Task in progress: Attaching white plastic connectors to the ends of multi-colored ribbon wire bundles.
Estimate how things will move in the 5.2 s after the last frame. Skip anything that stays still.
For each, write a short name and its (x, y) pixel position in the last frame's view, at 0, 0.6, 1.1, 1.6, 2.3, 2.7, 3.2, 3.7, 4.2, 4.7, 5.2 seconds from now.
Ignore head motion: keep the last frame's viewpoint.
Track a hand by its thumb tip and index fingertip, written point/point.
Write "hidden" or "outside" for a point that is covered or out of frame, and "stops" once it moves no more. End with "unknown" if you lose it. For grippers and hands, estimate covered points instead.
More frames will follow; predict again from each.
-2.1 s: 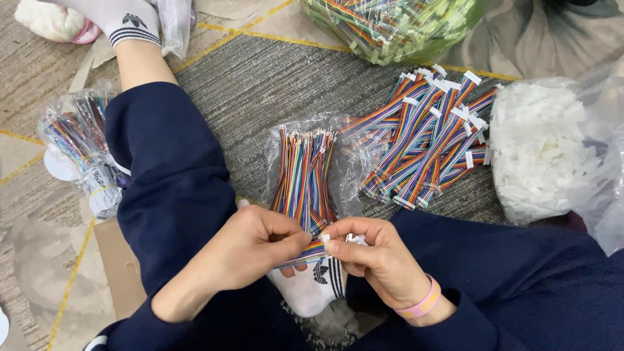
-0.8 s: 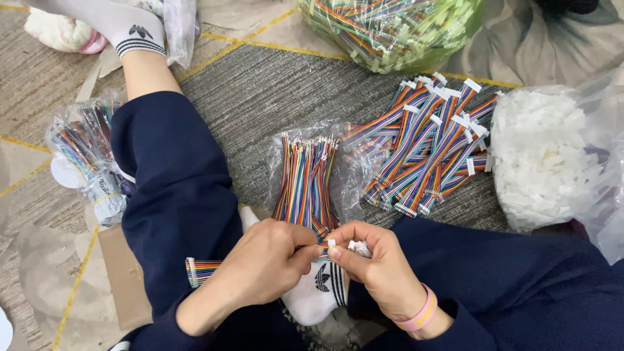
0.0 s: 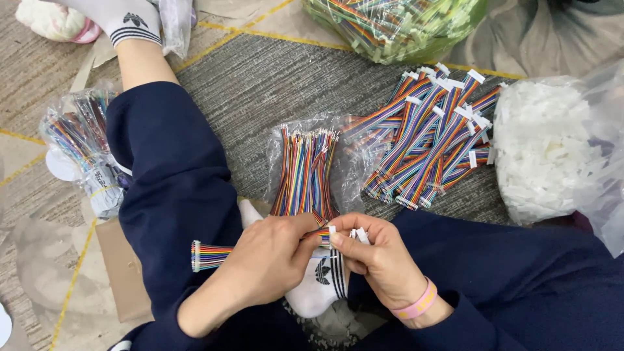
rainbow ribbon cable with white connector: (263, 248) (272, 254) (276, 246) (277, 246) (271, 239) (272, 239) (425, 188) (413, 187) stops
rainbow ribbon cable: hidden hidden hidden hidden hidden hidden hidden hidden (310, 186) (323, 196) (286, 190)
handful of white plastic connectors: (360, 235) (364, 232) (366, 226) (367, 226) (365, 227) (365, 228) (500, 157) hidden hidden hidden (358, 247)
left hand: (311, 242)/(304, 247) (319, 245)/(315, 247) (324, 256)/(318, 256) (325, 257)/(317, 259) (325, 250)/(321, 253) (328, 249)/(328, 249) (293, 215)/(285, 203) (306, 216)/(307, 242) (321, 242)/(343, 222) (296, 215)/(327, 211) (309, 217)/(323, 208)
right hand: (335, 242)/(330, 233) (342, 238)/(332, 233) (348, 229)/(336, 223) (348, 231)/(336, 223) (344, 231)/(337, 222) (345, 232)/(336, 223) (470, 149)/(474, 135) (351, 223)/(342, 226) (341, 249)/(335, 262) (334, 241)/(331, 251) (326, 253)/(324, 261)

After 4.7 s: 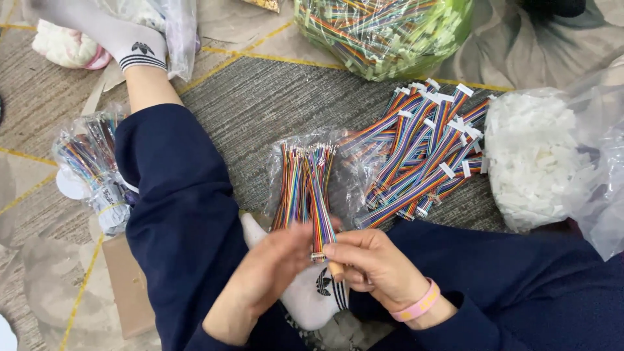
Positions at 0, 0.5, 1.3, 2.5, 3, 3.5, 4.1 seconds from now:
rainbow ribbon cable: (319, 207) (283, 202) (298, 267) (317, 283) (291, 277) (288, 285) (294, 295)
handful of white plastic connectors: hidden (355, 256) (370, 287) (395, 243) hidden hidden hidden
left hand: (293, 226)/(324, 221) (306, 227)/(319, 219) (298, 222)/(310, 225) (340, 255)/(350, 258) (316, 248)/(328, 249) (317, 255)/(328, 259) (326, 265)/(336, 270)
right hand: (331, 251)/(328, 261) (324, 262)/(322, 271) (340, 302)/(323, 303) (366, 235)/(352, 235) (352, 259)/(384, 252) (352, 250)/(364, 242) (345, 260)/(362, 246)

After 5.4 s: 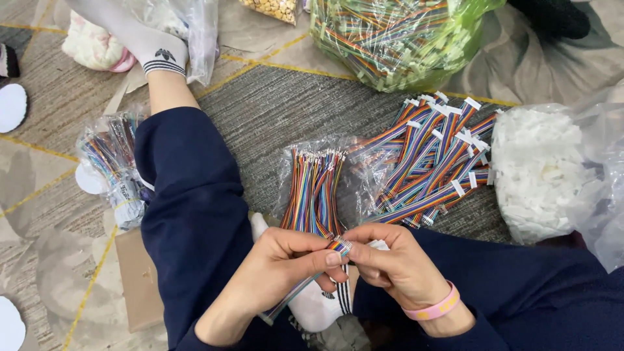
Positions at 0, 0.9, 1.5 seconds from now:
rainbow ribbon cable: (303, 281) (295, 295) (289, 292)
handful of white plastic connectors: (377, 246) (376, 259) (377, 257)
left hand: (333, 257)/(346, 258) (336, 281)/(340, 293) (330, 284)/(332, 295)
right hand: (354, 251)/(345, 246) (354, 272)/(342, 263) (357, 274)/(347, 263)

